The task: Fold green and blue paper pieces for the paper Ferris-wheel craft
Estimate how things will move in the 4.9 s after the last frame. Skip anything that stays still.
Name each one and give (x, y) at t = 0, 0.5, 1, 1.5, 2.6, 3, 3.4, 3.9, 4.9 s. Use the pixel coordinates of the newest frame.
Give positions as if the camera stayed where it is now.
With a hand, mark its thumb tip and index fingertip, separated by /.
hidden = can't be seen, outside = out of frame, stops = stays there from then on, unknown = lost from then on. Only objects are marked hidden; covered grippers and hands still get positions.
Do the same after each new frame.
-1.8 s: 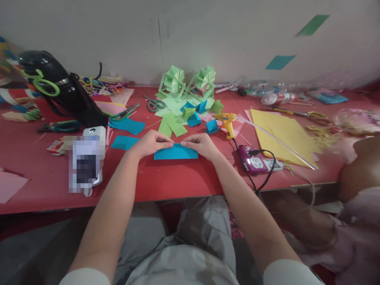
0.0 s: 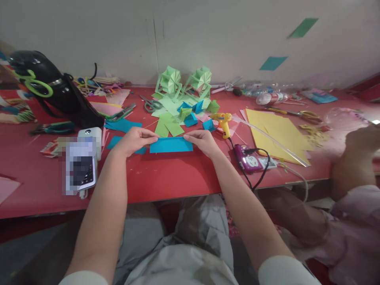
blue rectangular paper strip: (171, 146) (171, 145) (171, 145) (171, 144) (174, 147) (175, 151) (174, 153) stops
left hand: (161, 140)/(160, 138) (159, 141)/(159, 138) (165, 139)/(164, 137) (168, 139)/(167, 137) (173, 140)/(172, 139) (176, 146)/(175, 144) (177, 147)/(175, 146) stops
right hand: (184, 137)/(183, 136) (184, 139)/(183, 138) (184, 138)/(184, 136) (184, 139)/(184, 136) (181, 141)/(180, 139) (179, 143)/(178, 141) (177, 145)/(176, 142) stops

